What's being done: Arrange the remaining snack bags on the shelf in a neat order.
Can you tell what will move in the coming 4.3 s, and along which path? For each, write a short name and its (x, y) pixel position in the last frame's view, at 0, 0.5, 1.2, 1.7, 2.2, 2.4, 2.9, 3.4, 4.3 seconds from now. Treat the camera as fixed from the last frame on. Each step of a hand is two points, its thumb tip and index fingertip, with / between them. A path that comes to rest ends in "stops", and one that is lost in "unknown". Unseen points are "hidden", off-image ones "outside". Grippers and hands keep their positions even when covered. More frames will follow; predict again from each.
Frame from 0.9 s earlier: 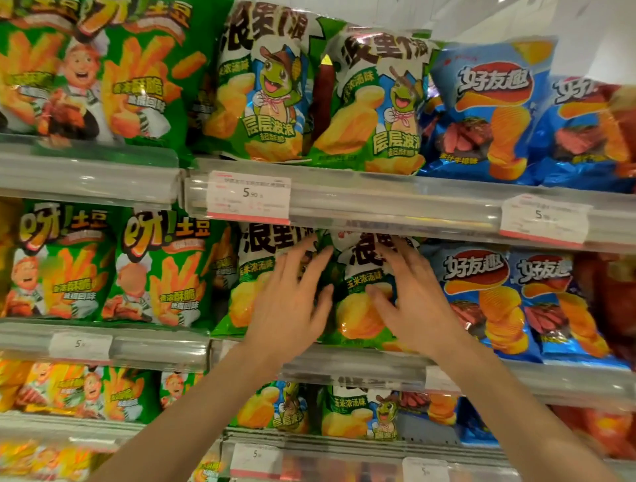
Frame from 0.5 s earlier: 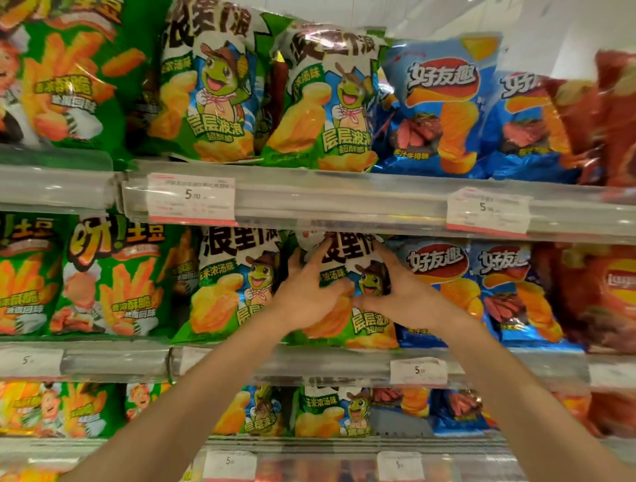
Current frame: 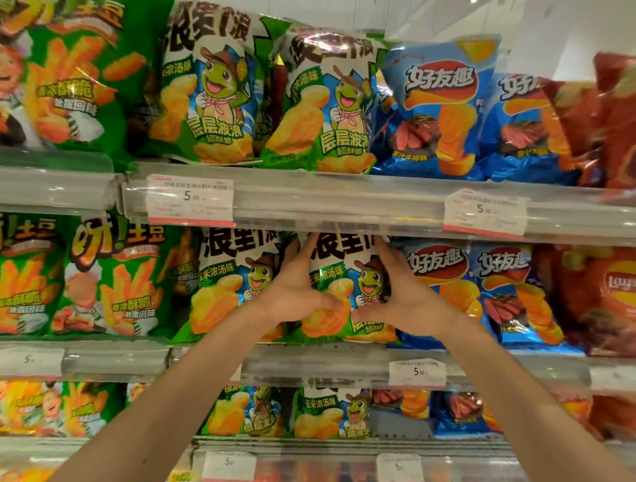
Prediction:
left hand: (344, 307)/(320, 228) (326, 298)/(321, 252) (287, 295)/(273, 256) (333, 386)/(320, 329) (463, 403)/(428, 348) (528, 391)/(489, 338) (454, 310)/(442, 265) (449, 327)/(431, 255) (427, 292)/(423, 248)
right hand: (354, 315)/(374, 232) (352, 301)/(367, 245) (332, 299)/(356, 256) (381, 397)/(406, 347) (551, 412)/(550, 366) outside/(605, 354) (516, 328)/(507, 275) (486, 339)/(456, 249) (457, 313)/(464, 244)

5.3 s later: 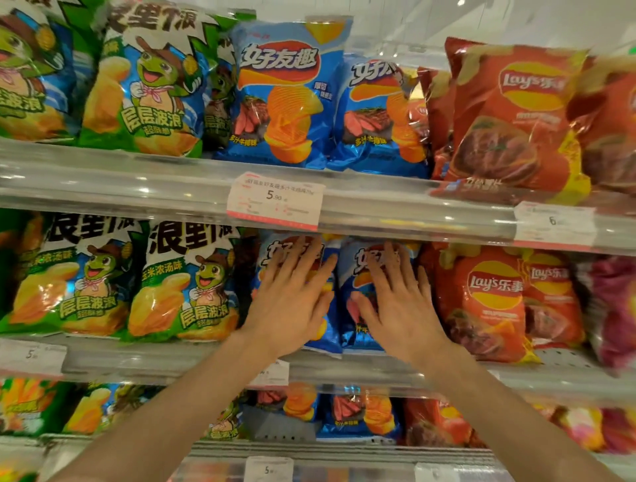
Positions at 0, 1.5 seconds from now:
left hand: (327, 292)/(327, 258) (325, 312)/(300, 257)
right hand: (358, 291)/(370, 256) (386, 312)/(417, 268)

